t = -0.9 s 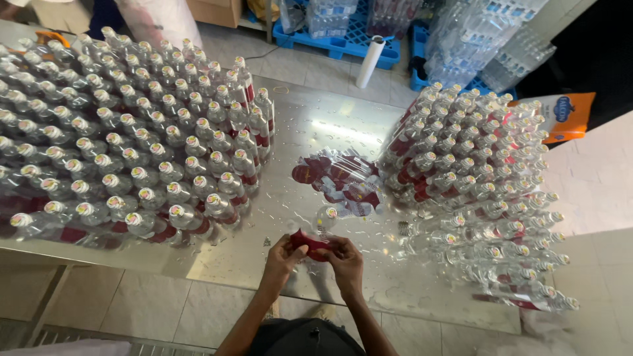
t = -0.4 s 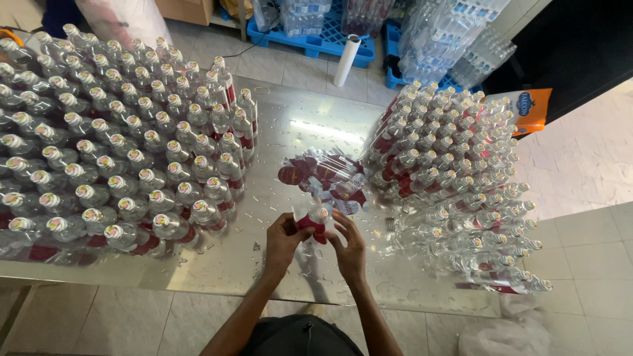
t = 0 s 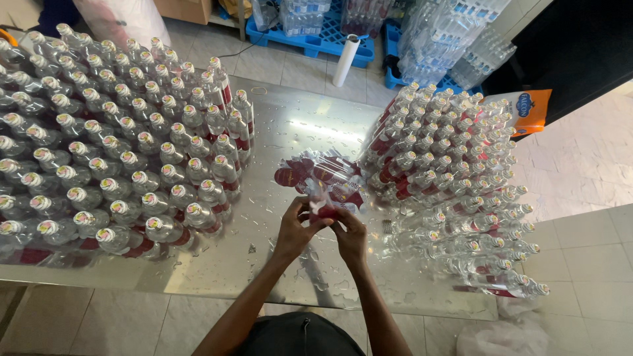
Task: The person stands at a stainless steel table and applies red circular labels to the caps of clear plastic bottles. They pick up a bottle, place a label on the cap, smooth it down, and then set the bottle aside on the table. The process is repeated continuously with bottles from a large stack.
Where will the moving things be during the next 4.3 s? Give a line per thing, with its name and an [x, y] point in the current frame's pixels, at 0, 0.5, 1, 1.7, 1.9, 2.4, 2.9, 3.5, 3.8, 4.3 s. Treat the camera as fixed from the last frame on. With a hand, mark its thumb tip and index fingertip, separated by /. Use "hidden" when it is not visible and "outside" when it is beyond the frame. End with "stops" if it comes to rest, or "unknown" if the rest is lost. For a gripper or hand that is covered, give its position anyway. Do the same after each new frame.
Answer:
clear plastic bottle with white cap: [315, 220] [315, 220] [315, 220] [315, 220] [314, 227] [312, 227] [312, 226] [266, 208] [236, 182] [251, 173]
red plastic label sleeve: [322, 210] [320, 199] [317, 214] [313, 226] [312, 233] [310, 234] [311, 233] [268, 216] [237, 191] [251, 182]
left hand: [334, 224]/[321, 202] [316, 204]/[304, 189] [316, 220]/[309, 202] [309, 231]/[307, 210] [306, 234]/[303, 215] [324, 239]/[311, 202] [323, 231]/[316, 207] [271, 227]/[243, 205] [232, 254]/[208, 238] [265, 252]/[252, 232]
right hand: [324, 219]/[329, 206] [327, 206]/[329, 194] [319, 226]/[324, 209] [309, 237]/[322, 218] [308, 237]/[321, 219] [303, 236]/[311, 217] [304, 234]/[312, 219] [258, 215]/[272, 198] [227, 194]/[241, 174] [284, 228]/[293, 209]

